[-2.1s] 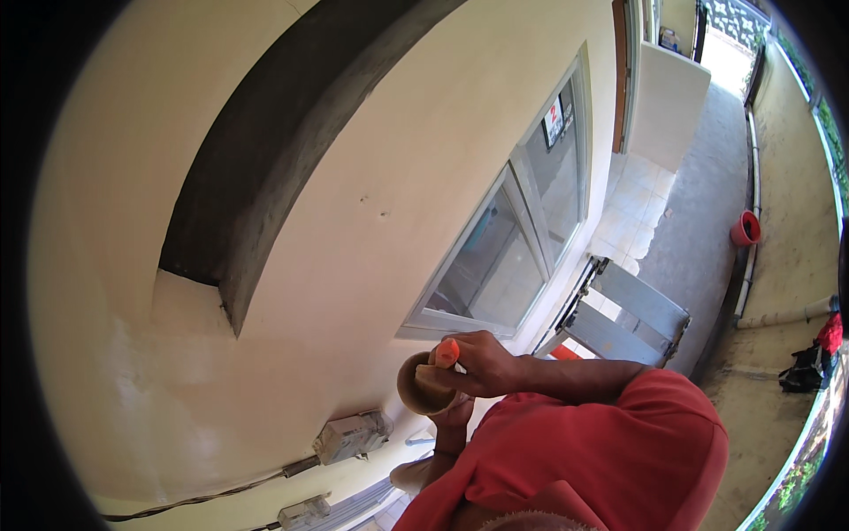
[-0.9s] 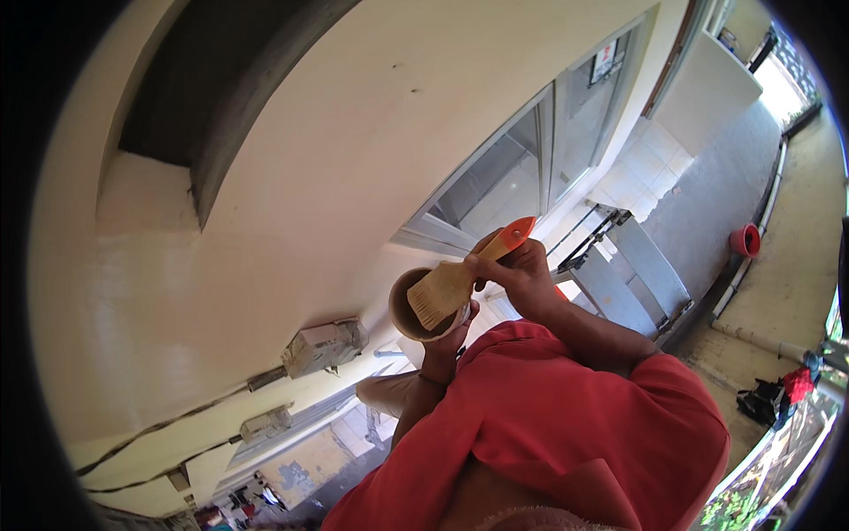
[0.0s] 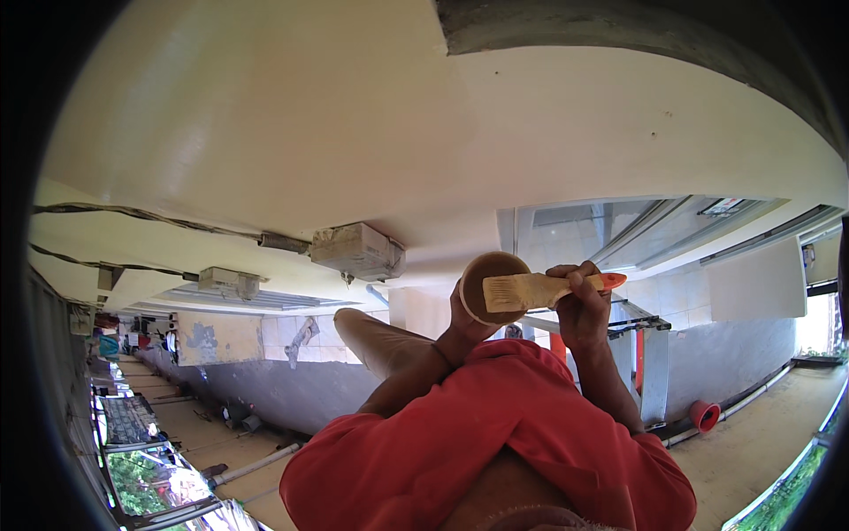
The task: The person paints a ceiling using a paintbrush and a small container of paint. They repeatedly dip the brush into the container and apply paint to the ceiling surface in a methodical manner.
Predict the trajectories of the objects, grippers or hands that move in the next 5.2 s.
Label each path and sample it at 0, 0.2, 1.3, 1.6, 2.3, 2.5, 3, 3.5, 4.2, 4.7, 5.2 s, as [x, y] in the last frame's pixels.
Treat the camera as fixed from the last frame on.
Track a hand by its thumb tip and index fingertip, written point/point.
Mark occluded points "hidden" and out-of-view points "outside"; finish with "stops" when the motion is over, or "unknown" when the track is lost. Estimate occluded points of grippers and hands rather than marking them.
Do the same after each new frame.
paintbrush with orange-tipped handle: [547, 288] [542, 286] [516, 287] [506, 291] [425, 235] [424, 231] [446, 272] [425, 240] [429, 229] [465, 291] [437, 259]
small round paint container: [495, 289] [497, 288] [472, 292] [463, 294] [396, 360] [387, 362] [384, 359] [385, 353] stops
left hand: [481, 281]/[505, 265] [464, 272]/[497, 259] [428, 286]/[452, 272] [425, 289]/[446, 274] [364, 348]/[387, 317] [362, 355]/[380, 320] [362, 350]/[380, 321] [365, 342]/[382, 316] stops
right hand: [574, 278]/[573, 279] [576, 272]/[566, 274] [548, 271]/[541, 277] [526, 303]/[521, 300] [422, 264]/[423, 263] [421, 257]/[422, 260] [443, 287]/[446, 294] [424, 267]/[427, 271] [430, 257]/[434, 261] [464, 297]/[466, 305] [439, 255]/[434, 269]

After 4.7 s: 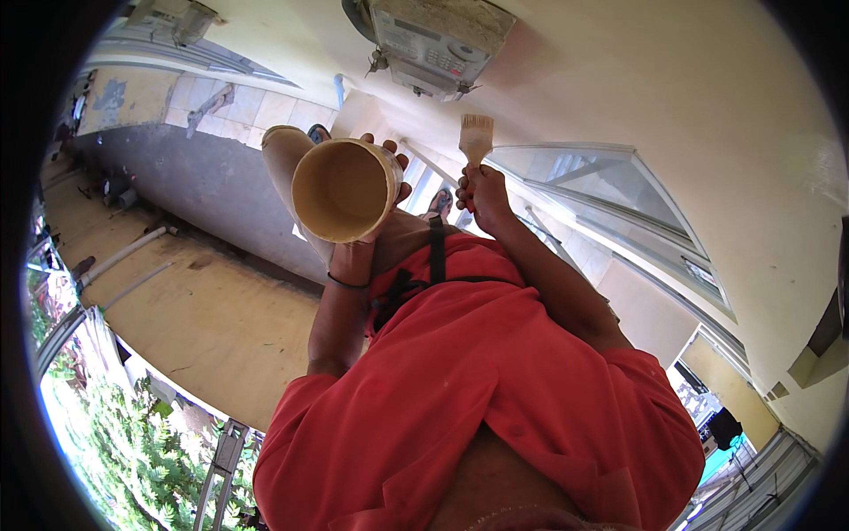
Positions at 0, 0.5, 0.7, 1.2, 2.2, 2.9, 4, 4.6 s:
paintbrush with orange-tipped handle: [474, 155] [515, 121] [558, 136] [476, 129] [478, 123] [594, 143] [572, 141] [621, 140]
small round paint container: [345, 190] [351, 185] [350, 186] [348, 187] [342, 189] [348, 175] stops
left hand: [331, 158]/[366, 136] [331, 154]/[371, 133] [329, 160]/[370, 135] [329, 162]/[368, 137] [316, 167]/[365, 134] [324, 155]/[375, 125] [331, 151]/[374, 124] [334, 152]/[373, 124]
right hand: [469, 160]/[463, 169] [523, 120]/[503, 128] [559, 154]/[528, 161] [476, 126]/[466, 139] [473, 131]/[463, 143] [612, 156]/[574, 161] [584, 144]/[569, 147] [600, 166]/[575, 163]

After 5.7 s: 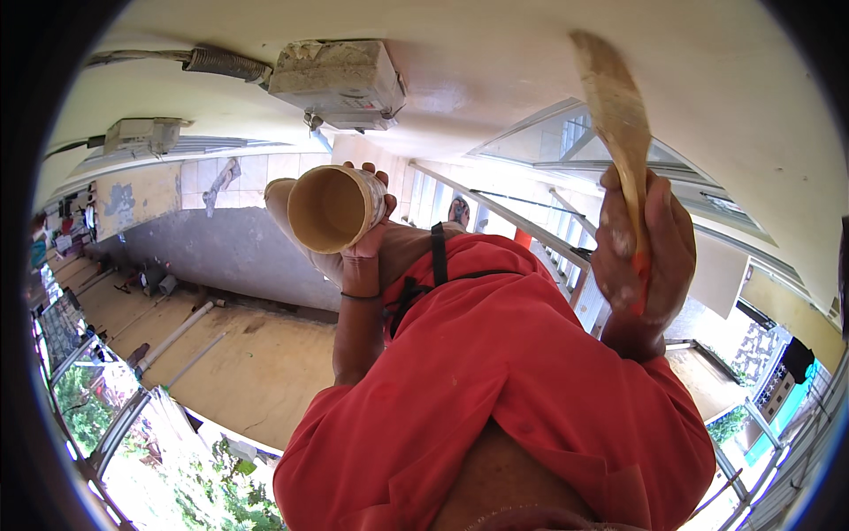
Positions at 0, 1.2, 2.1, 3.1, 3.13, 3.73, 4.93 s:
paintbrush with orange-tipped handle: [627, 146] [499, 165] [663, 162] [564, 152] [571, 153] [487, 168] [489, 148]
right hand: [667, 177]/[608, 175] [504, 165]/[497, 182] [685, 192]/[632, 208] [562, 161]/[542, 194] [572, 167]/[546, 198] [485, 172]/[482, 187] [484, 147]/[483, 161]

